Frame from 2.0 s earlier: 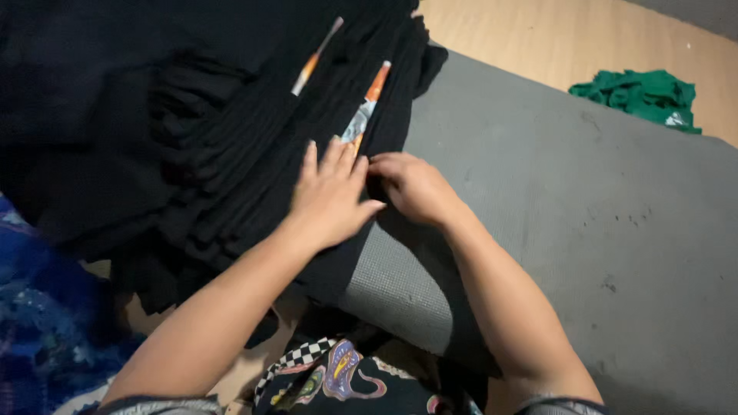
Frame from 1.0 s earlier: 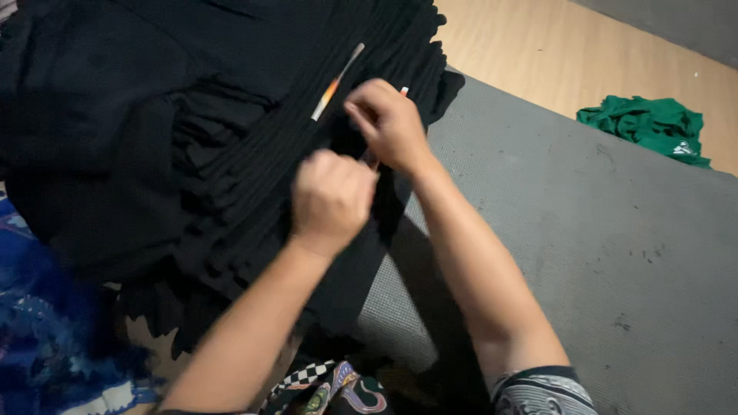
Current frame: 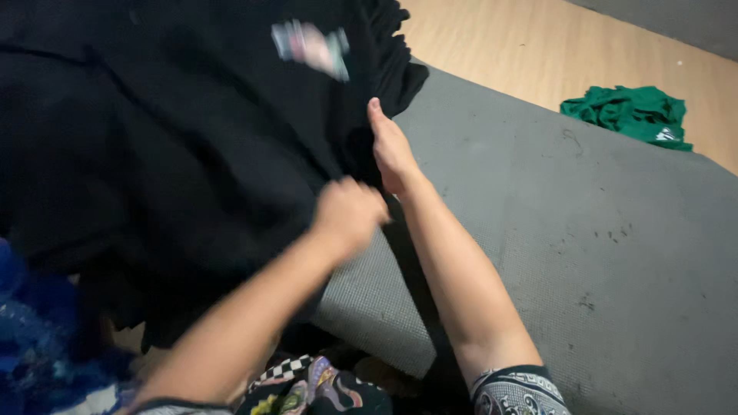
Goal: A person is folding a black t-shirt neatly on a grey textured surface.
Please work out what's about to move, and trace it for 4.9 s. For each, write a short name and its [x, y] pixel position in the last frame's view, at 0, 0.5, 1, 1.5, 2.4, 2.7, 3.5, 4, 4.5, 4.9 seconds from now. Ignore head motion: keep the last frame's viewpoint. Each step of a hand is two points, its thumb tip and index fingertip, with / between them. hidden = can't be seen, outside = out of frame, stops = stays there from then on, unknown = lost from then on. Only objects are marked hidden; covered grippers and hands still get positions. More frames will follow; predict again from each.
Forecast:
black t-shirt with small chest print: [219, 133] [340, 186] [461, 216] [460, 212] [646, 257] [622, 256] [721, 316] outside [639, 265] [594, 256]
left hand: [378, 210]/[371, 215] [448, 321]/[442, 321] [458, 274]/[425, 210] [490, 374]/[497, 309] [473, 162]/[489, 144] [542, 288]/[525, 224] [571, 277]/[573, 237] [533, 284]/[530, 252] [450, 175]/[457, 163] [397, 215]/[397, 205]
right hand: [366, 95]/[357, 110] [466, 145]/[456, 125] [574, 232]/[584, 228] [561, 187]/[582, 168] outside [717, 319]/outside outside outside [424, 327]/[431, 298] [654, 301]/[661, 287]

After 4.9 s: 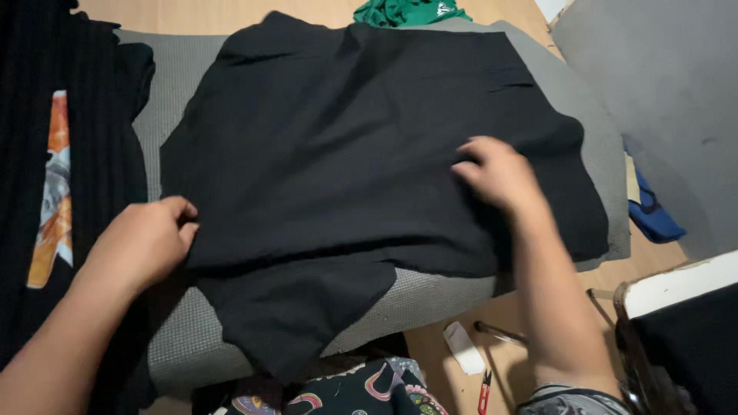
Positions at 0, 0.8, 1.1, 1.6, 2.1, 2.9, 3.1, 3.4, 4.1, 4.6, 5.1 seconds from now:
black t-shirt with small chest print: [375, 167] [368, 170] [330, 162] [342, 167] [347, 163] [356, 191] [350, 193] [348, 195] [351, 194] [364, 211] [394, 254]
left hand: [194, 228]/[194, 216] [206, 97]/[194, 97] [116, 64]/[102, 63] [240, 248]/[230, 200] [240, 347]/[256, 304] [249, 277]/[217, 221] [253, 258]/[215, 203] [166, 168]/[148, 161] [159, 97]/[125, 94] [197, 85]/[185, 96] [235, 96]/[217, 114]
right hand: [458, 169]/[461, 154] [524, 99]/[527, 92] [493, 78]/[489, 59] [508, 135]/[516, 115] [546, 161]/[580, 175] [561, 166]/[572, 172] [539, 140]/[560, 153] [517, 100]/[528, 106] [542, 66]/[551, 78] [567, 92]/[567, 101] [624, 131]/[628, 150]

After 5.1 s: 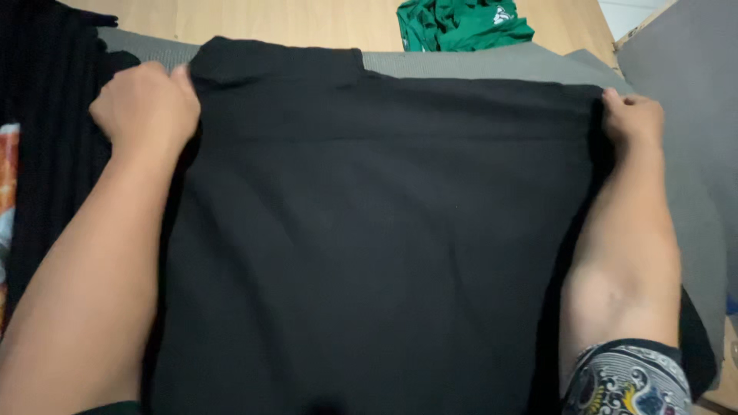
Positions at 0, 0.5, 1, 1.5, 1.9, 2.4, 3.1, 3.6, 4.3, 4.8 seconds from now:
black t-shirt with small chest print: [381, 236] [383, 231] [368, 227] [343, 196] [322, 142] [333, 148] [328, 154] [323, 147] [323, 160] [336, 158]
left hand: [180, 68]/[162, 91] [200, 62]/[173, 61] [250, 140]/[216, 95] [222, 194]/[213, 150] [204, 340]/[200, 275] [195, 352]/[211, 300] [208, 352]/[208, 304] [208, 351]/[203, 303] [174, 357]/[198, 323] [174, 380]/[182, 333]
right hand: [606, 91]/[609, 111] [608, 84]/[606, 84] [512, 100]/[527, 76] [472, 144]/[483, 112] [542, 194]/[559, 170] [600, 167]/[573, 170] [559, 160]/[562, 158] [560, 167]/[576, 150] [562, 147]/[568, 158] [559, 158]/[566, 164]

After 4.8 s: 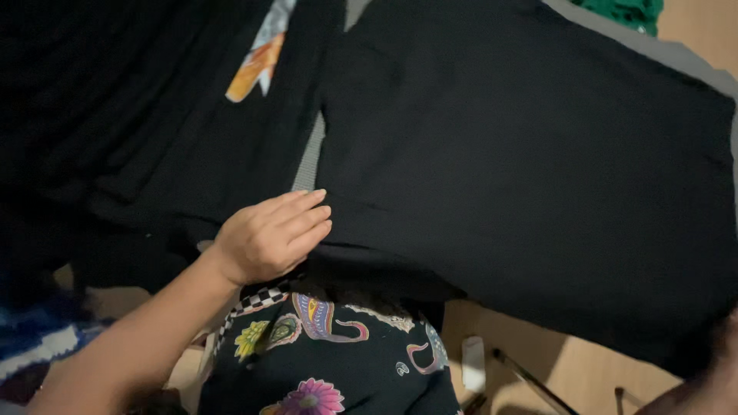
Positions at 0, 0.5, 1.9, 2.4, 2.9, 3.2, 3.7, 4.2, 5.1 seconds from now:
black t-shirt with small chest print: [507, 167] hidden [483, 144] [482, 139] [487, 138] [485, 140] [500, 141] [501, 134] [495, 139]
left hand: [314, 252]/[332, 222] [333, 149]/[330, 157] [365, 26]/[347, 47] [340, 28]/[336, 51] [318, 53]/[335, 51] [326, 48]/[339, 46] [351, 56]/[362, 25] [335, 82]/[361, 27] [330, 76]/[352, 17]

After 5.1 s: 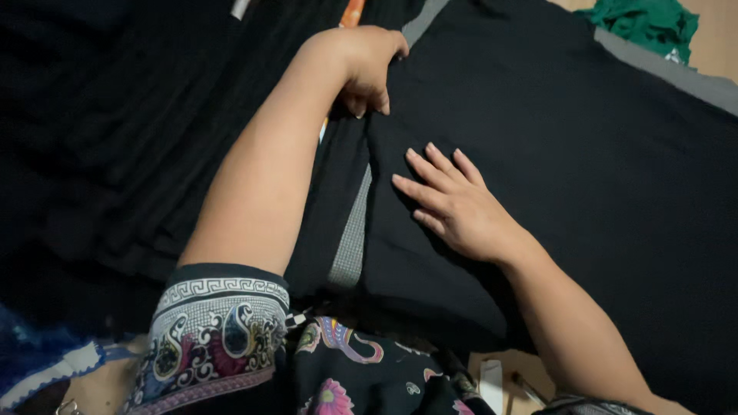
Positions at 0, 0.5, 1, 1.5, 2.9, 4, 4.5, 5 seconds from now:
black t-shirt with small chest print: [548, 184] [564, 198] [578, 224] [585, 222] [542, 203] [550, 149] [549, 155] [539, 155]
left hand: [381, 114]/[404, 52] [376, 297]/[401, 250] [374, 310]/[384, 290] [380, 310]/[371, 295] [354, 282]/[412, 262] [395, 169]/[382, 156] [357, 162]/[337, 152] [371, 164]/[348, 156]
right hand: [420, 215]/[396, 182] [409, 203]/[392, 169] [396, 227]/[390, 167] [395, 227]/[387, 168] [735, 368]/outside outside outside outside

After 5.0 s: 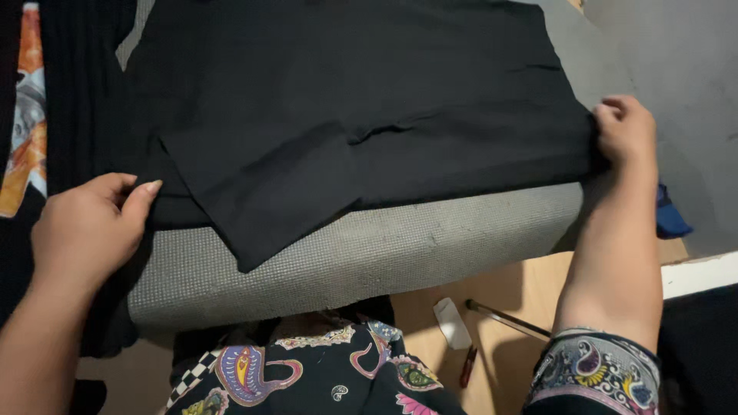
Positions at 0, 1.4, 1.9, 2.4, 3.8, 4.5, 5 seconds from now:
black t-shirt with small chest print: [352, 104] [351, 107] [352, 108] [350, 107] [343, 123] [347, 115] [349, 110]
left hand: [153, 185]/[137, 188] [141, 181]/[128, 189] [146, 182]/[129, 190] [147, 182]/[131, 186] [189, 235]/[168, 215] [182, 215]/[170, 216] [184, 216]/[167, 227]
right hand: [599, 109]/[601, 104] [626, 93]/[638, 90] [582, 130]/[598, 132] [608, 118]/[612, 113] [443, 188]/[434, 141] [298, 31]/[292, 4] [281, 13]/[292, 7]

